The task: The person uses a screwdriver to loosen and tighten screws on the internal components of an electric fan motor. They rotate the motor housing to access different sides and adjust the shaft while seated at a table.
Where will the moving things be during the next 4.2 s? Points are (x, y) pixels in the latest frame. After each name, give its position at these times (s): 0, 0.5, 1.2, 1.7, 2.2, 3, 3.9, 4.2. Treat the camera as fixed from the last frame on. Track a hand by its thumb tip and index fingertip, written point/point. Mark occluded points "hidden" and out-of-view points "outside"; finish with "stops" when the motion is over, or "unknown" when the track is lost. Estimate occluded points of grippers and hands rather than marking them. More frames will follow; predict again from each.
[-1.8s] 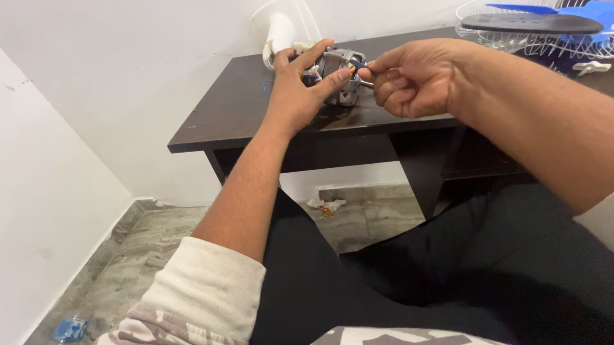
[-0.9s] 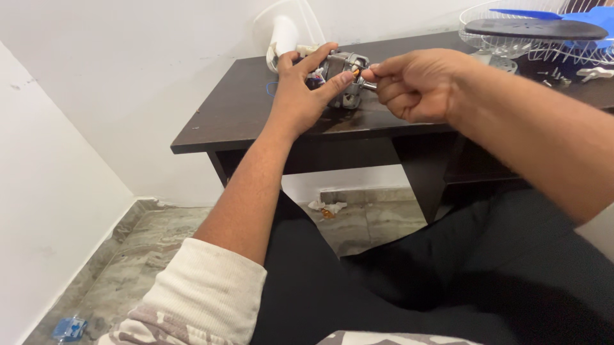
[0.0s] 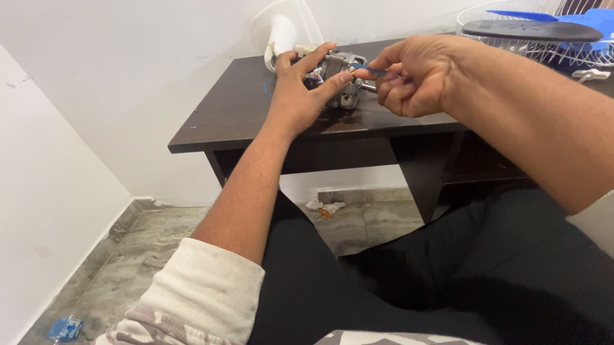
right hand: (374, 64)/(364, 77) (370, 68)/(361, 72) (364, 62)/(368, 69) (370, 65)/(374, 67) (372, 56)/(359, 76) (364, 65)/(367, 64) (366, 65)/(369, 70) (375, 57)/(369, 81)

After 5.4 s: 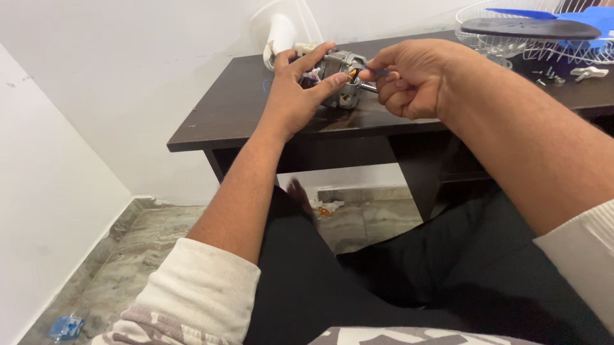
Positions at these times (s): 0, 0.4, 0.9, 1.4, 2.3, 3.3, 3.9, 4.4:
thin blue screwdriver: (374, 70) (360, 68) (369, 66) (364, 64) (362, 65) stops
right hand: (373, 64)/(371, 77) (364, 65)/(361, 79) (372, 53)/(363, 78) (371, 60)/(360, 77) (373, 67)/(364, 82) (373, 64)/(365, 82) (361, 67)/(364, 72) (369, 69)/(363, 84)

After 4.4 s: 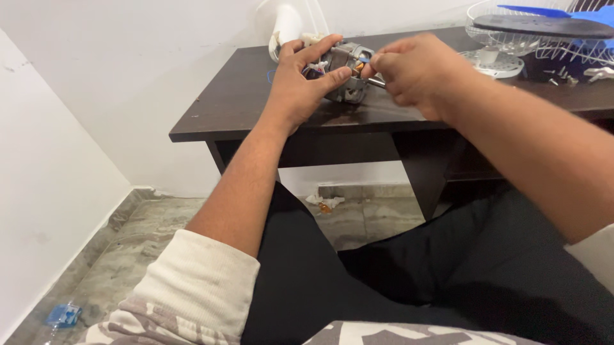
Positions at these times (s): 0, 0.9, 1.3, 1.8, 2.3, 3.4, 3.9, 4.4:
thin blue screwdriver: (367, 61) (366, 62) hidden hidden hidden (422, 103) (424, 103) hidden
left hand: (348, 74)/(337, 37) (346, 75)/(336, 38) (347, 75)/(336, 38) (344, 75)/(333, 39) (347, 75)/(336, 38) (348, 78)/(311, 26) (337, 55)/(272, 24) (354, 76)/(291, 39)
right hand: (377, 63)/(371, 78) (371, 54)/(365, 67) (374, 58)/(372, 62) (417, 78)/(410, 76) (366, 49)/(365, 72) (438, 53)/(425, 57) (428, 117)/(437, 108) (471, 106)/(478, 106)

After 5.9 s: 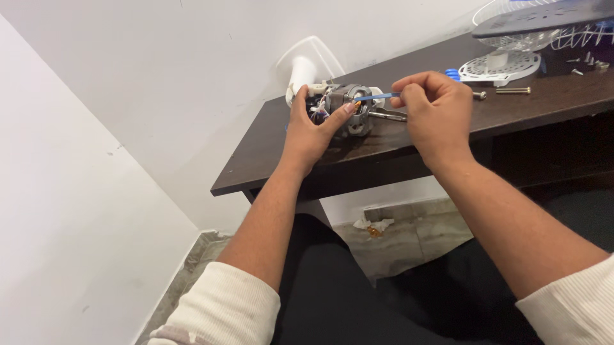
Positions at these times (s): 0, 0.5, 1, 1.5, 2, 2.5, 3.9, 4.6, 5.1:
thin blue screwdriver: (378, 97) (378, 98) (379, 97) (377, 96) (377, 99) (381, 96) (373, 108) (363, 105) (368, 103)
left hand: (350, 109)/(303, 88) (352, 109)/(306, 91) (350, 110)/(305, 90) (348, 109)/(304, 90) (309, 89)/(261, 71) (349, 64)/(325, 86) (341, 81)/(323, 87) stops
right hand: (410, 89)/(395, 90) (409, 90)/(395, 89) (408, 93)/(395, 90) (406, 92)/(394, 90) (405, 98)/(393, 97) (406, 99)/(395, 97) (396, 116)/(396, 117) (373, 114)/(381, 107) (374, 94)/(367, 112)

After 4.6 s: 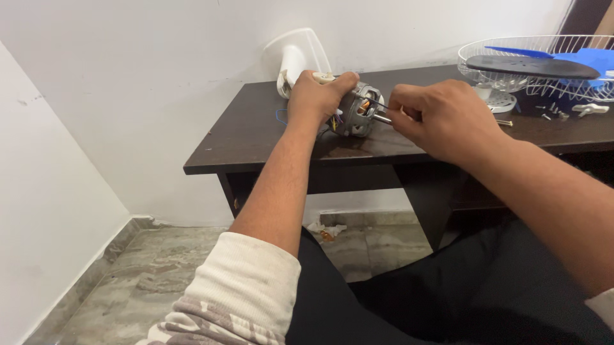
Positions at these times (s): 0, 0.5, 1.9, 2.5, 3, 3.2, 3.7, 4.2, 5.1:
thin blue screwdriver: (381, 104) (385, 104) (364, 100) (376, 102) (376, 101) (371, 100) (373, 104) (382, 107) (372, 101)
right hand: (392, 116)/(398, 111) (392, 96)/(383, 113) (375, 102)/(375, 101) (388, 102)/(382, 112) (382, 100)/(376, 109) (378, 102)/(374, 97) (382, 100)/(376, 113) (388, 99)/(377, 120) (377, 97)/(372, 112)

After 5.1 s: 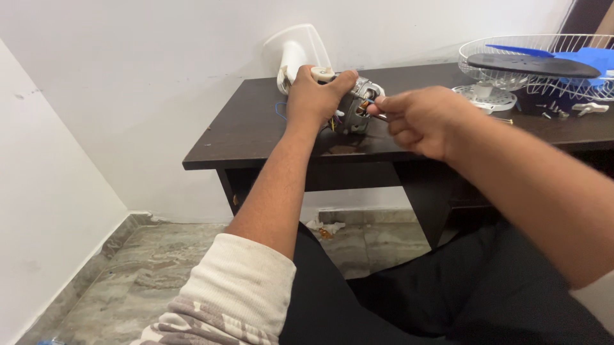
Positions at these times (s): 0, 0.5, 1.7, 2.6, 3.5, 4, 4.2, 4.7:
left hand: (353, 76)/(324, 78) (352, 77)/(322, 78) (347, 77)/(309, 64) stops
right hand: (377, 97)/(372, 112) (379, 102)/(370, 117) (368, 101)/(364, 117) (366, 104)/(367, 105) (375, 107)/(373, 112) (365, 96)/(368, 117) stops

